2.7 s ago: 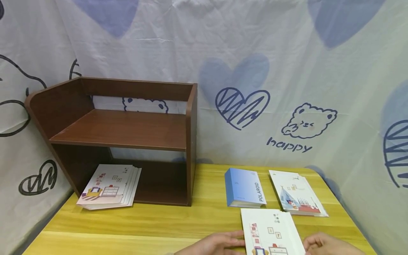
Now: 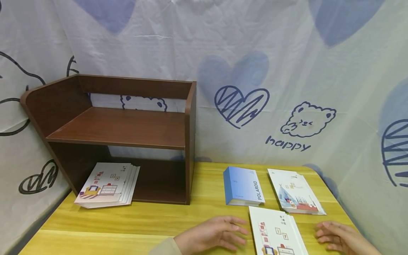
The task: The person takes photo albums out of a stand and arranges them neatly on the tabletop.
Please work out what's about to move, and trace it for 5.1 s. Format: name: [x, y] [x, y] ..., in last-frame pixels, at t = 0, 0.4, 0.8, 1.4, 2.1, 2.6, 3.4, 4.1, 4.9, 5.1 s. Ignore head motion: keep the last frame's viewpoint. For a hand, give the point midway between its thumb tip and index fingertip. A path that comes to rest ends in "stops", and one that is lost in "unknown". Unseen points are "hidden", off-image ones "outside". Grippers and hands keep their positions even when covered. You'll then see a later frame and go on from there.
left hand: [239, 220] [236, 215] [231, 209] [222, 202] [194, 195] [178, 190] [155, 187] [138, 179] [125, 175] [122, 174]
right hand: [312, 221] [312, 218] [312, 214] [300, 210] [284, 212] [270, 212] [249, 209] [229, 209] [206, 209] [200, 209]

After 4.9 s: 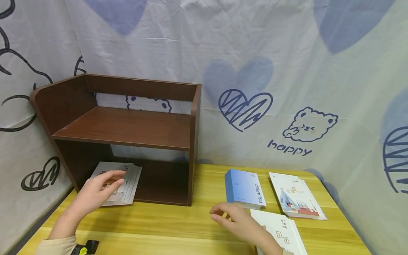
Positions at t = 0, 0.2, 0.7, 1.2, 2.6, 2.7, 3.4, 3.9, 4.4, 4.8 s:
left hand: [129, 174] [126, 173] [116, 173] [107, 173] [92, 180] [91, 181] [92, 186] [92, 190] [91, 193] [90, 194]
right hand: [209, 211] [202, 210] [189, 209] [178, 205] [156, 206] [155, 206] [150, 208] [146, 210] [145, 208] [141, 201]

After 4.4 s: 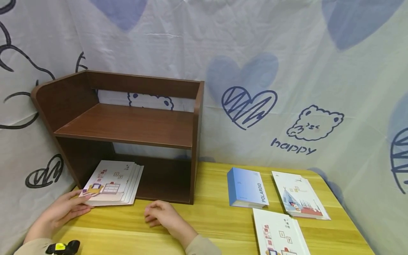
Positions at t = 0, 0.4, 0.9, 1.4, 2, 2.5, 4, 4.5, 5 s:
white photo album with yellow armchair cover: [113, 182] [112, 183] [112, 184] [112, 185] [112, 185] [114, 186] [124, 183] stops
left hand: [94, 191] [92, 191] [88, 191] [86, 193] [87, 193] [89, 194] [99, 194] [100, 195] [100, 197]
right hand: [147, 206] [143, 199] [141, 194] [141, 193] [142, 192] [145, 192] [155, 191] [155, 195] [156, 197]

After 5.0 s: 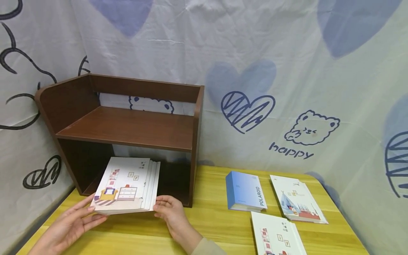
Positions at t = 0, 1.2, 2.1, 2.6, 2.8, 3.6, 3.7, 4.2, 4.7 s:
white photo album with yellow armchair cover: [126, 185] [132, 191] [134, 198] [135, 202] [137, 202] [143, 206] [143, 207] [147, 214] [151, 221]
left hand: [99, 198] [104, 203] [109, 204] [110, 206] [112, 207] [118, 211] [119, 211] [123, 214] [127, 218]
right hand: [155, 199] [160, 208] [164, 214] [167, 216] [168, 217] [172, 222] [173, 223] [178, 231] [180, 238]

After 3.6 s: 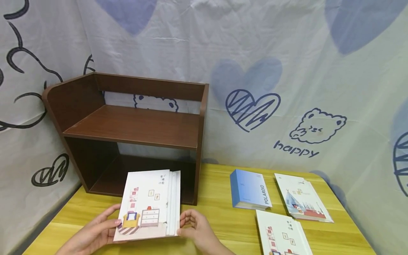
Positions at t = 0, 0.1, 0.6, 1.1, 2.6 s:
white photo album with yellow armchair cover: [149, 204] [149, 205] [153, 211] [157, 219] hidden
left hand: [124, 209] [125, 209] [130, 212] [134, 216] unknown
right hand: [178, 220] [179, 221] [183, 229] [186, 235] unknown

